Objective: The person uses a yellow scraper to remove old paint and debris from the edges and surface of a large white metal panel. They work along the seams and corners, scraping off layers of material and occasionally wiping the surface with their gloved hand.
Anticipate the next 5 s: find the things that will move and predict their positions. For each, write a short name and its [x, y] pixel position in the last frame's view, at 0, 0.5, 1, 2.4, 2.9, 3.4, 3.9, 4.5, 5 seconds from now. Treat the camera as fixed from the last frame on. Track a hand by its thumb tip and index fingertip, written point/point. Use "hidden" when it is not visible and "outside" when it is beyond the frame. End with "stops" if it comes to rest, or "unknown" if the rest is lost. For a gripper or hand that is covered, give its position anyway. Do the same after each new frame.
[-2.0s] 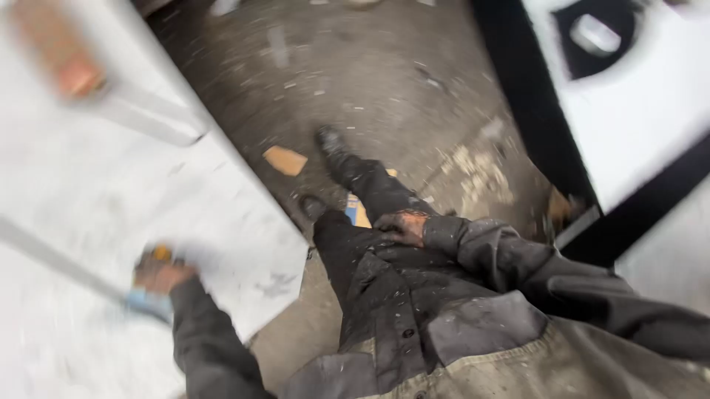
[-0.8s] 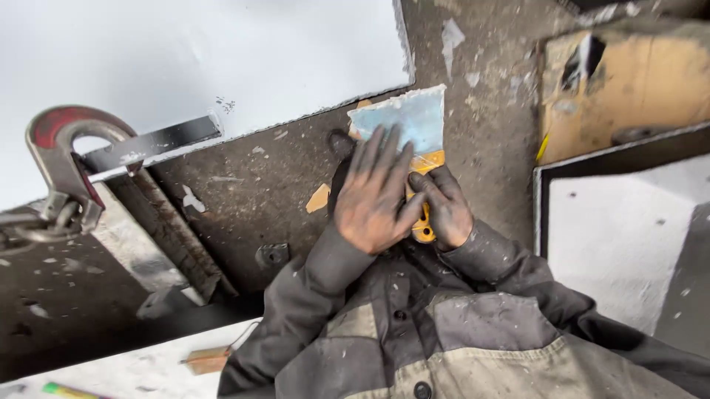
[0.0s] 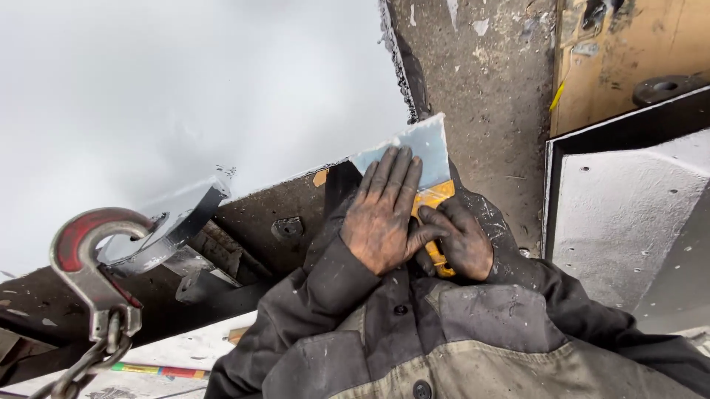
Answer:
wide scraper with yellow handle: [419, 186] [397, 103] [397, 105] outside hidden hidden hidden hidden hidden
left hand: [447, 231]/[419, 159] [431, 133]/[398, 52] [430, 128]/[391, 53] outside unknown
right hand: [427, 209]/[428, 218] [408, 152]/[397, 178] [411, 145]/[405, 165] outside unknown

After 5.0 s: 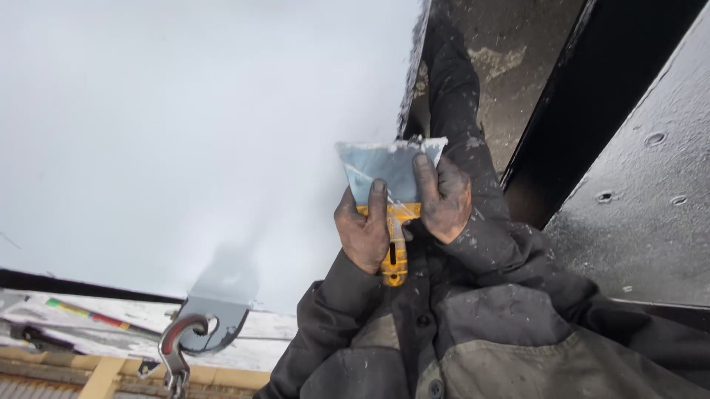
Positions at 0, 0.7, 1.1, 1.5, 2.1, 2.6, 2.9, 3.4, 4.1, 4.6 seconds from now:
wide scraper with yellow handle: [392, 203] [395, 220] [397, 212] [389, 185] [419, 48] outside outside outside outside outside
left hand: [382, 185]/[381, 182] [387, 208]/[385, 195] [387, 198]/[381, 185] [381, 167]/[379, 162] [404, 8]/[409, 27] outside outside outside outside outside
right hand: [418, 157]/[421, 189] [420, 188]/[426, 213] [431, 168]/[434, 199] [426, 137]/[426, 171] outside/[475, 30] outside outside outside outside outside

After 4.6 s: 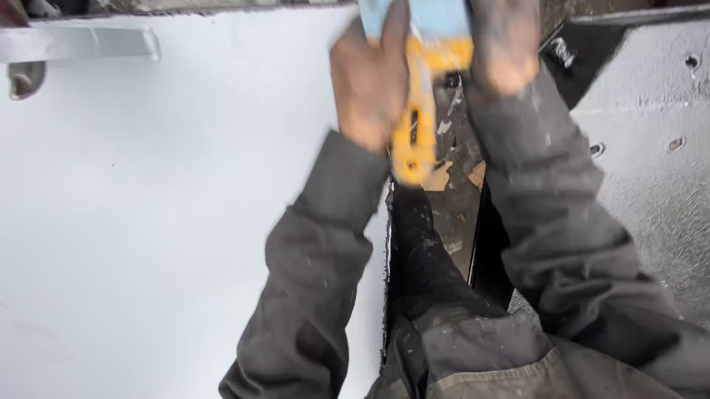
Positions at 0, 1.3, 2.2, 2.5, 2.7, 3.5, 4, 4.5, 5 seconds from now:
wide scraper with yellow handle: [422, 40] outside outside outside hidden outside hidden hidden hidden
left hand: [398, 11]/[404, 32] outside outside outside outside outside outside unknown

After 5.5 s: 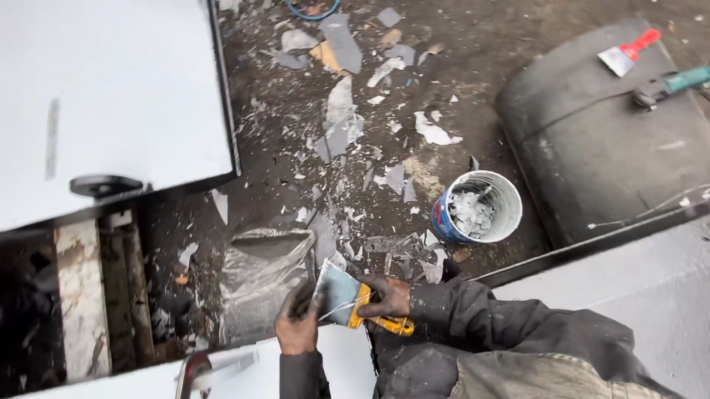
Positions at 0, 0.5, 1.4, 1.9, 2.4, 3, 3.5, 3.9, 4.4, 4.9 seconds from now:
wide scraper with yellow handle: [355, 303] [347, 302] [315, 350] [316, 350] [348, 356] [351, 353] [328, 296] [309, 296] [276, 298] [284, 298]
left hand: [325, 300]/[307, 283] [301, 295]/[301, 290] [276, 385]/[258, 391] [265, 371]/[260, 381] [314, 386]/[305, 383] outside [319, 322]/[329, 311] [303, 316]/[320, 313] [268, 317]/[288, 311] [265, 316]/[284, 312]
right hand: [361, 317]/[350, 294] [357, 312]/[346, 286] [341, 339]/[303, 309] [334, 348]/[314, 336] [359, 362]/[352, 350] [363, 356]/[355, 345] [326, 299]/[330, 285] [308, 296]/[306, 285] [271, 299]/[271, 288] [289, 294]/[288, 281]

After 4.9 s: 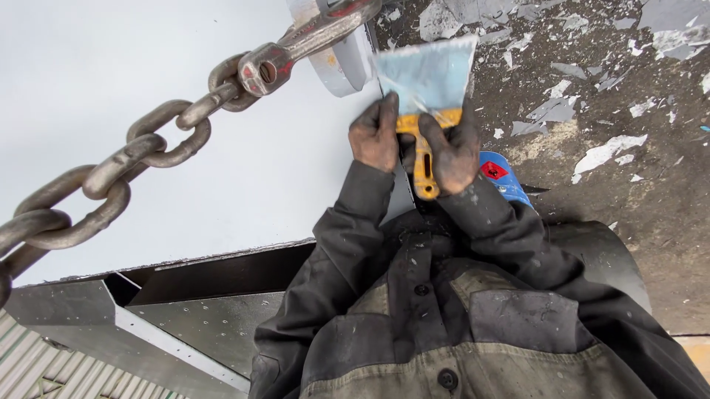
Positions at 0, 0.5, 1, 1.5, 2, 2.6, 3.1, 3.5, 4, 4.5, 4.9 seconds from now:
wide scraper with yellow handle: [426, 113] [430, 128] [425, 112] [430, 121] [425, 116] [420, 106] [417, 67] outside [404, 14] [411, 36] outside
left hand: [400, 98]/[407, 125] [394, 113]/[400, 134] [398, 95]/[406, 116] [395, 107]/[405, 126] [388, 95]/[394, 102] [381, 96]/[386, 96] [366, 60]/[395, 87] [352, 135]/[350, 120] outside outside outside
right hand: [431, 117]/[450, 93] [433, 133]/[439, 120] [427, 117]/[438, 106] [432, 127]/[448, 104] [429, 116]/[438, 103] [421, 109]/[440, 85] [418, 73]/[426, 45] outside [404, 27]/outside [414, 48]/[428, 16] [401, 1]/outside

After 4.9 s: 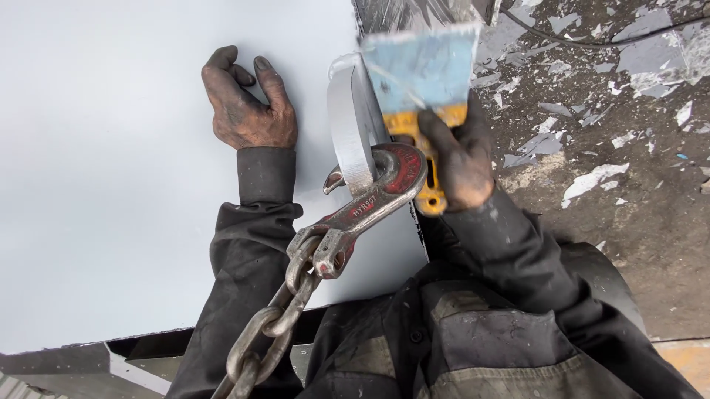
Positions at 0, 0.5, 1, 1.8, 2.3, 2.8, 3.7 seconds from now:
wide scraper with yellow handle: [425, 111] [440, 102] outside outside outside [390, 42] [378, 40]
left hand: [256, 61]/[231, 52] [254, 65]/[233, 57] [258, 69]/[240, 60] [264, 73]/[246, 61] [266, 73]/[247, 63] [265, 75]/[245, 65] [276, 96]/[257, 87]
right hand: [429, 122]/[436, 92] [444, 114]/[446, 79] outside outside outside [382, 31]/[393, 29] [362, 40]/[381, 35]

